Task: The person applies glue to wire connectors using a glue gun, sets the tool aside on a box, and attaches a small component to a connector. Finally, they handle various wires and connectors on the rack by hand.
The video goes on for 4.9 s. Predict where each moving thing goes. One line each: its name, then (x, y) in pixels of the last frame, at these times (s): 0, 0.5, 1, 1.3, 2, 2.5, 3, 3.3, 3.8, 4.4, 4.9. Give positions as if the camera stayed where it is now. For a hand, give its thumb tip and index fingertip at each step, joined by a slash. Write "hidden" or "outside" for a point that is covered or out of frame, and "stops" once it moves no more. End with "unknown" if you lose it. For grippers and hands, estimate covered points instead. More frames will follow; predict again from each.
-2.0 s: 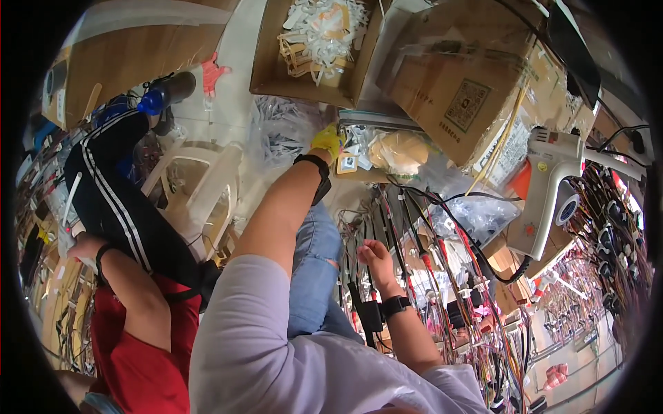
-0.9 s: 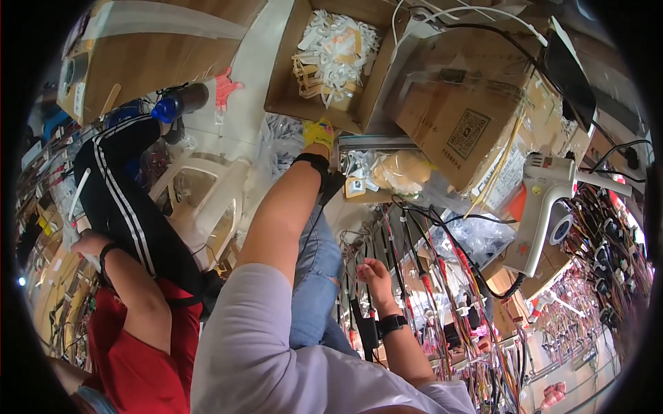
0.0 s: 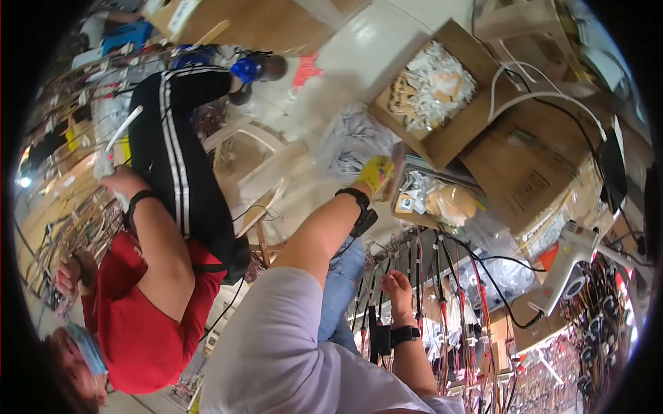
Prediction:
clear plastic bag of white strips: (354, 145) (357, 153) (356, 149) (356, 149) (356, 149) (354, 144) (361, 152) (368, 152) (365, 176) stops
left hand: (391, 167)/(390, 161) (353, 191)/(354, 189) (393, 197)/(391, 181) (406, 191)/(403, 172) (399, 199)/(398, 174) (388, 169)/(385, 165) (408, 172)/(406, 169) (402, 190)/(398, 170) (369, 243)/(365, 212) outside (392, 339)/(406, 320)
right hand: (390, 276)/(389, 272) (385, 274)/(385, 268) (383, 279)/(382, 275) (377, 284)/(375, 281) (379, 281)/(378, 278) (377, 282)/(376, 279) (372, 285)/(371, 282) (372, 287)/(372, 282) (360, 312)/(366, 302) (329, 363)/(338, 354) (319, 389)/(329, 383)

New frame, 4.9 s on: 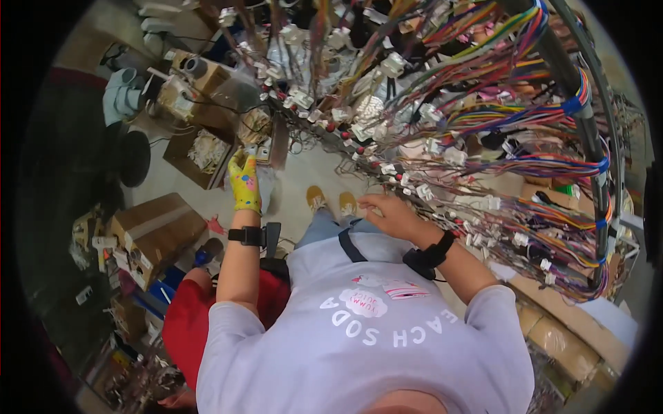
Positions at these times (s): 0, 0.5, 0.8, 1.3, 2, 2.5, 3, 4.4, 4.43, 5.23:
left hand: (251, 156)/(242, 151) (273, 161)/(261, 152) (286, 153)/(277, 145) (360, 181)/(360, 176) (348, 214)/(347, 208) (369, 210)/(369, 205) (448, 218)/(446, 220) (360, 210)/(356, 205) (360, 210)/(357, 205) (375, 216)/(372, 212)
right hand: (368, 213)/(362, 202) (406, 231)/(405, 223) (432, 238)/(430, 228) (438, 240)/(441, 229) (420, 209)/(421, 208) (419, 286)/(420, 285) (421, 290)/(420, 289) (398, 208)/(398, 206) (397, 210)/(396, 206) (421, 184)/(415, 192)

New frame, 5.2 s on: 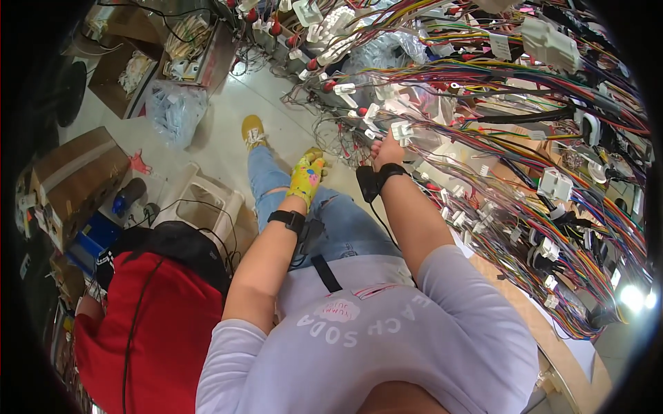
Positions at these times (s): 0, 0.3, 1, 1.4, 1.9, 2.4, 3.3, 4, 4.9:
left hand: (321, 160)/(319, 155) (338, 156)/(341, 151) (372, 162)/(369, 163) (367, 167)/(367, 164) (357, 159)/(358, 156) (314, 144)/(314, 138) (288, 145)/(291, 140) (258, 154)/(262, 150) (254, 134)/(260, 118)
right hand: (391, 130)/(381, 138) (377, 144)/(372, 148) (385, 150)/(381, 152) (412, 193)/(408, 194) (419, 159)/(416, 170) (356, 148)/(357, 158) (313, 169)/(318, 173) (325, 103)/(328, 108) (182, 136)/(193, 139)

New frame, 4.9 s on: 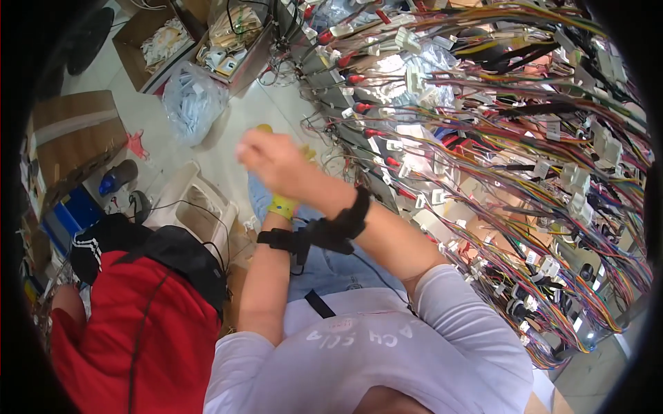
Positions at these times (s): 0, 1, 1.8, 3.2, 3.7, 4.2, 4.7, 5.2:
left hand: (289, 159)/(296, 143) (247, 148)/(249, 142) (247, 141)/(252, 136) (321, 152)/(313, 146) (297, 142)/(297, 137) (336, 109)/(335, 97) (279, 138)/(273, 133) (276, 151)/(273, 148)
right hand: (243, 150)/(251, 156) (250, 73)/(255, 75) (318, 176)/(322, 178) (369, 180)/(368, 196) (347, 121)/(344, 123) (349, 129)/(345, 127) (339, 93)/(352, 100) (339, 100)/(334, 103)

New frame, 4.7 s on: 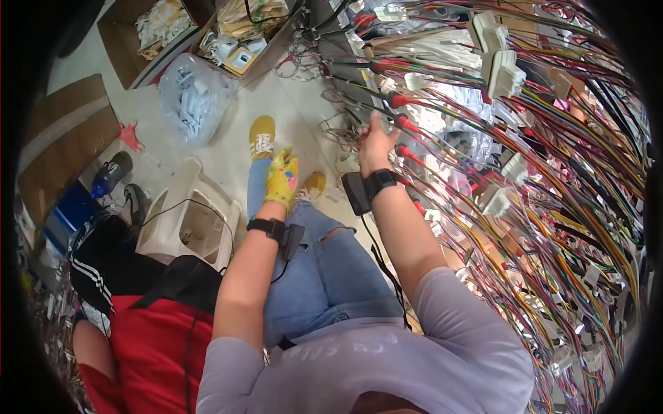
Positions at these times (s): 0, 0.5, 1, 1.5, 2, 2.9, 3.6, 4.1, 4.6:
wire with small white connector: hidden hidden (366, 138) (351, 150) (359, 156) (361, 157) (356, 158) (351, 151) (350, 155)
left hand: (298, 159)/(291, 149) (294, 174)/(289, 165) (301, 167)/(298, 158) (346, 154)/(346, 143) (353, 154)/(361, 147) (355, 151)/(355, 149) (350, 146)/(354, 153) (343, 141)/(350, 142) (345, 145)/(350, 148)
right hand: (374, 115)/(386, 122) (372, 125)/(366, 125) (365, 136)/(360, 141) (354, 159)/(351, 163) (355, 184)/(352, 188) (360, 164)/(364, 163) (371, 155)/(367, 151) (347, 219)/(345, 220) (402, 154)/(395, 158)

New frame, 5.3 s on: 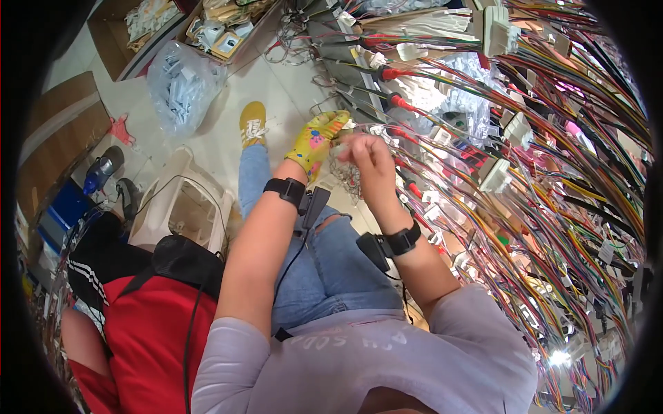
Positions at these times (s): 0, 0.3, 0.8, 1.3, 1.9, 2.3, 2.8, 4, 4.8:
left hand: (344, 124)/(346, 119) (360, 124)/(363, 116) (350, 134)/(358, 123) (303, 127)/(318, 123) (336, 108)/(349, 99) (337, 117)/(346, 109) (331, 112)/(334, 102) (297, 132)/(302, 119) (327, 150)/(332, 131)
right hand: (355, 147)/(350, 148) (363, 81)/(360, 80) (327, 94)/(326, 97) (296, 133)/(292, 132) (347, 161)/(342, 159) (368, 126)/(354, 124) (353, 180)/(343, 174) (397, 169)/(385, 138) (347, 164)/(355, 135)

